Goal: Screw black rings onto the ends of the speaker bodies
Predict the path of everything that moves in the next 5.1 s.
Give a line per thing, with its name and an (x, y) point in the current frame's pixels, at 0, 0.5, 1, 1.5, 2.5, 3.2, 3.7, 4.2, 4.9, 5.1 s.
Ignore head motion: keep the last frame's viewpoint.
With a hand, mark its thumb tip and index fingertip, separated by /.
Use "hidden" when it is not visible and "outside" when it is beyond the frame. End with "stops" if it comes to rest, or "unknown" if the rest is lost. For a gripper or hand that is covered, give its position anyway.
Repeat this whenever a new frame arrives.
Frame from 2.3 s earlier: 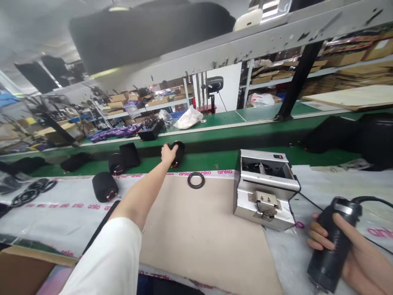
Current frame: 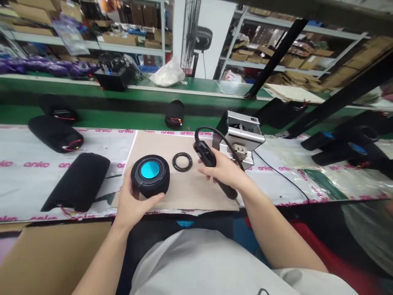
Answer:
black electric screwdriver: (214, 166) (184, 165) (224, 169) (212, 164) (212, 159) (222, 165) (221, 161) (210, 162) (204, 168) (204, 165)
black cylindrical speaker body: (150, 176) (150, 179) (147, 176) (148, 176) (183, 182) (180, 183) (183, 179) stops
black plastic ring: (182, 161) (182, 161) (182, 161) (182, 161) (188, 152) (195, 158) (184, 176) (182, 175) stops
left hand: (163, 191)/(140, 163) (163, 193)/(139, 169) (161, 191)/(139, 168) (161, 191)/(138, 167) (183, 206)/(178, 161) (194, 197)/(168, 165) (192, 202)/(177, 160) (192, 199)/(169, 157) (192, 200)/(174, 160) (191, 199)/(175, 160)
right hand: (198, 168)/(199, 157) (182, 177)/(183, 166) (213, 173)/(213, 163) (213, 174)/(207, 160) (197, 165)/(197, 150) (201, 177)/(203, 164) (201, 185)/(195, 157) (193, 186)/(190, 154) (194, 190)/(183, 163) (194, 188)/(184, 162)

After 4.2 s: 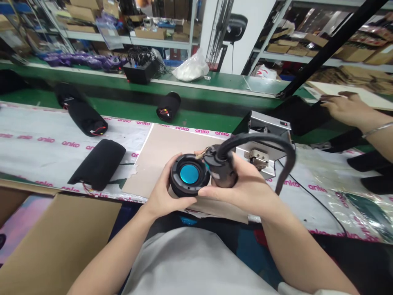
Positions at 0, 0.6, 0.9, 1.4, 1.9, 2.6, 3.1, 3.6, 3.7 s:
black electric screwdriver: (220, 166) (213, 171) (213, 168) (217, 169) (347, 199) (277, 184) (387, 179) outside outside
black cylindrical speaker body: (189, 176) (187, 178) (188, 177) (188, 178) (186, 174) (191, 181) (199, 192) (230, 177) (229, 178)
black plastic ring: (189, 174) (188, 176) (188, 176) (188, 176) (186, 173) (191, 180) (200, 191) (231, 176) (230, 177)
left hand: (196, 200)/(179, 154) (196, 201)/(183, 158) (194, 200)/(184, 157) (204, 195)/(187, 156) (198, 186)/(183, 155) (204, 199)/(193, 161) (209, 210)/(200, 169) (240, 194)/(232, 157) (241, 194)/(231, 157)
right hand: (198, 188)/(199, 154) (198, 192)/(191, 162) (199, 190)/(193, 161) (203, 190)/(199, 158) (389, 172)/(379, 160) (245, 188)/(245, 171) (376, 154)/outside outside (365, 115)/outside

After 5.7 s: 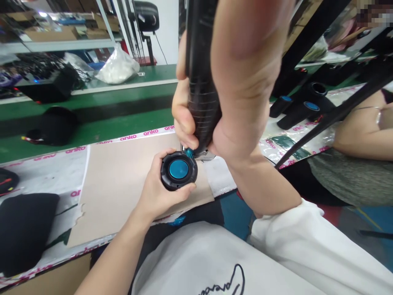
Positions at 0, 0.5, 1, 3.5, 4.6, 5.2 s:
black electric screwdriver: hidden (202, 62) (303, 76) (359, 96) (209, 168) (209, 166)
left hand: (193, 183)/(175, 152) (193, 183)/(175, 152) (190, 182)/(173, 151) (198, 188)/(173, 151) (195, 194)/(176, 156) (202, 191)/(178, 157)

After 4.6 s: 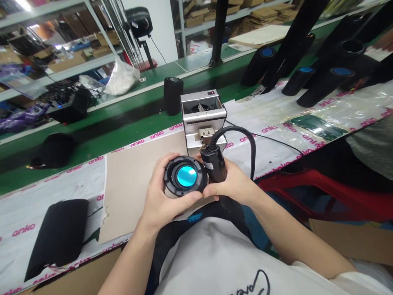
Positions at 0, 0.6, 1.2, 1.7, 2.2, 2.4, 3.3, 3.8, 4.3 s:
black electric screwdriver: (214, 164) (214, 162) (236, 153) (312, 31) (244, 56) (236, 69) hidden hidden hidden
right hand: (199, 196)/(195, 159) (197, 190)/(196, 158) (217, 159)/(218, 147) outside outside/(226, 77) (259, 34)/(216, 87) unknown

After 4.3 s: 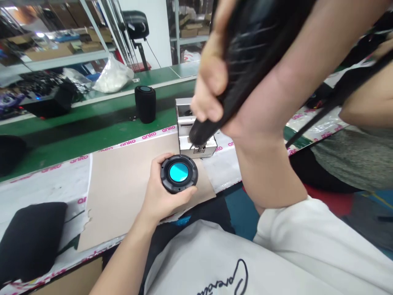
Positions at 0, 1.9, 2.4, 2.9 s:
black electric screwdriver: (246, 57) hidden hidden (269, 46)
black cylindrical speaker body: (179, 175) (186, 191) (187, 192) (178, 174)
left hand: (194, 185)/(171, 156) (195, 181)/(181, 159) (196, 181)/(183, 174) (192, 184)/(170, 156)

